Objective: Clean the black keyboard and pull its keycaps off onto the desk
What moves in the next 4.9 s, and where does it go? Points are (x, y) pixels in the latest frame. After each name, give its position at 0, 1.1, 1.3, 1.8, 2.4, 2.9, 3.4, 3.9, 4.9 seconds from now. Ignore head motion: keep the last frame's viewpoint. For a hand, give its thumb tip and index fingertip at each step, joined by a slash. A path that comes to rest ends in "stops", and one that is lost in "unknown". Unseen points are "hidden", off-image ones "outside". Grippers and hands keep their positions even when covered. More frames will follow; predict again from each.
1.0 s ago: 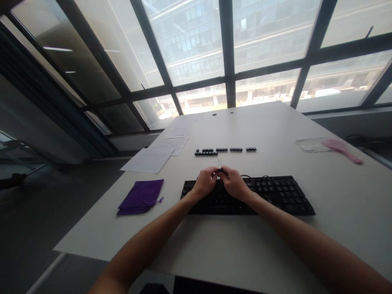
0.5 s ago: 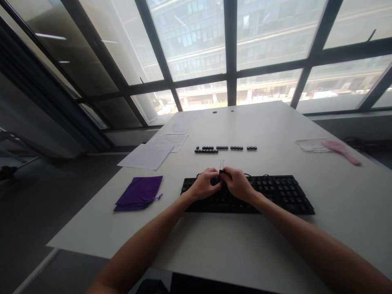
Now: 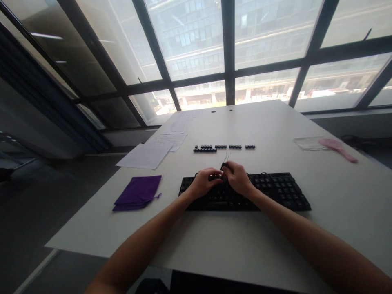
wire keycap puller: (225, 166) (226, 162) (225, 163) (224, 163) (224, 164) (228, 161) (221, 168) (223, 176) (232, 164)
black keycap: (220, 176) (214, 158) (219, 157) (218, 150) stops
left hand: (222, 180)/(223, 175) (216, 159)/(216, 156) (221, 157)/(221, 156) (220, 151)/(220, 151) (218, 151)/(219, 150) (215, 151)/(218, 150) (219, 171)/(220, 176) (218, 175)/(222, 179) (223, 179)/(226, 171)
right hand: (223, 167)/(225, 173) (224, 164)/(225, 168) (224, 164)/(224, 168) (223, 165)/(224, 170) (222, 165)/(224, 171) (226, 163)/(226, 167) (222, 170)/(224, 175) (225, 176)/(226, 181) (229, 166)/(229, 168)

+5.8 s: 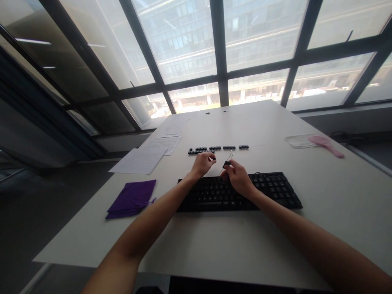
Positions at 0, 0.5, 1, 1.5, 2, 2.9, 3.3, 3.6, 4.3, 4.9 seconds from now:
wire keycap puller: (227, 165) (226, 164) (226, 165) (225, 167) (220, 175) (228, 165) stops
black keycap: (214, 161) (215, 153) stops
black keycap: hidden hidden hidden hidden hidden (223, 176) (223, 176) (218, 170) (219, 152) (218, 151)
left hand: (216, 161)/(216, 159) (217, 153)/(218, 153) (216, 153)/(217, 151) (220, 164)/(224, 165) (221, 183)/(224, 184) (223, 180)/(226, 175) (222, 180)/(226, 176) (219, 172)/(221, 170) (221, 153)/(222, 152) (219, 152)/(221, 150)
right hand: (224, 165)/(224, 168) (224, 166)/(224, 169) (224, 166)/(224, 169) (225, 169)/(226, 175) (223, 176)/(225, 181) (227, 167)/(228, 172) stops

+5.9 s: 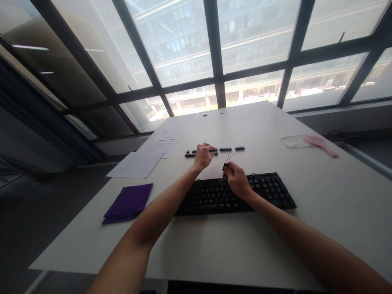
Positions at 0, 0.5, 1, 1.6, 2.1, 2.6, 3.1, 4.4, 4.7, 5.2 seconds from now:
wire keycap puller: (226, 166) (225, 166) (225, 167) (225, 167) (224, 167) (224, 168) (221, 177) (230, 167) stops
black keycap: hidden hidden hidden hidden hidden hidden hidden (224, 179) (225, 180) (221, 159)
left hand: (214, 153)/(216, 150) (218, 153)/(218, 150) (217, 154)/(217, 152) (215, 154)/(217, 151) (214, 153)/(216, 149) (215, 169)/(224, 168) (218, 182)/(224, 183) (225, 181)/(229, 178) (226, 183)/(228, 180) (222, 159)/(222, 157)
right hand: (225, 167)/(225, 172) (224, 168)/(224, 173) (224, 168)/(224, 173) (224, 168)/(224, 174) (224, 168)/(224, 173) (224, 169)/(225, 175) (223, 178)/(225, 184) (228, 170)/(229, 174) stops

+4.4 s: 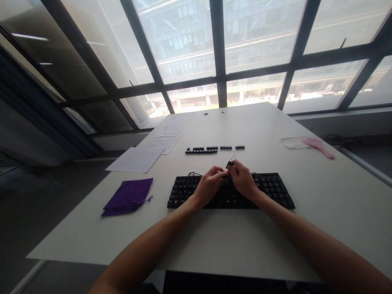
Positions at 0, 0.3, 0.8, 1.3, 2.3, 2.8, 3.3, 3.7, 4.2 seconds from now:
black keycap: (225, 175) (226, 175) (222, 156) (220, 151) stops
left hand: (225, 178)/(229, 175) (226, 179)/(228, 177) (222, 157)/(222, 155) (221, 152)/(221, 151) (218, 150)/(220, 147) (223, 171)/(227, 175) (228, 181)/(230, 180) (233, 180)/(233, 177) (230, 178)/(231, 172)
right hand: (228, 167)/(229, 171) (229, 166)/(229, 170) (229, 166)/(229, 170) (230, 165)/(230, 169) (233, 163)/(232, 168) (229, 169)/(230, 175) (231, 172)/(233, 178) (234, 167)/(235, 171) (233, 166)/(233, 168)

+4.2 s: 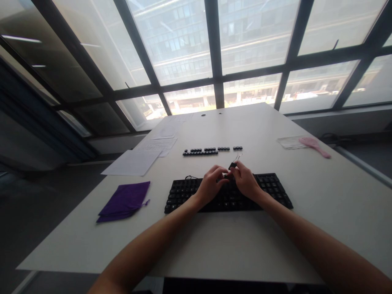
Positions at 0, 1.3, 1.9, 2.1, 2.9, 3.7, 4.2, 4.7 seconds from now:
wire keycap puller: (233, 166) (233, 166) (233, 166) (233, 166) (236, 164) (234, 167) (234, 178) (238, 175)
black keycap: (228, 176) (220, 153) stops
left hand: (228, 179)/(229, 174) (222, 153)/(223, 153) (223, 154)/(224, 154) (222, 153)/(222, 153) (220, 152)/(220, 149) (228, 173)/(232, 175) (229, 177)/(234, 178) (232, 181)/(237, 183)
right hand: (231, 168)/(231, 170) (231, 169)/(233, 173) (231, 168)/(233, 173) (231, 168)/(233, 173) (233, 166)/(233, 169) (234, 169)/(235, 175) (235, 179)/(235, 184) (238, 176)/(236, 180)

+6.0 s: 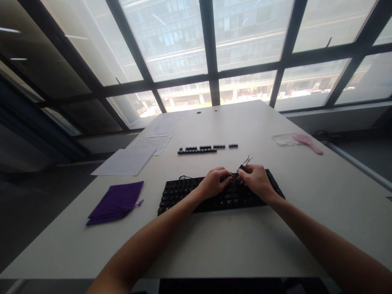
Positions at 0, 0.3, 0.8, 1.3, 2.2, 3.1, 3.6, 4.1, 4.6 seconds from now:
wire keycap puller: (242, 167) (246, 168) (244, 169) (247, 168) (253, 164) stops
black keycap: hidden hidden hidden hidden (234, 179) (234, 178) (216, 163) (224, 155) (222, 150)
left hand: (232, 178)/(234, 178) (229, 178)/(235, 178) (232, 181)/(235, 180) (234, 182)/(236, 178) (233, 181)/(236, 180) (234, 179)/(236, 179) (219, 163)/(220, 162) (222, 156)/(225, 155) (221, 150)/(223, 149)
right hand: (238, 170)/(239, 176) (237, 174)/(238, 172) (238, 172)/(238, 173) (239, 170)/(240, 171) (245, 164)/(247, 166) stops

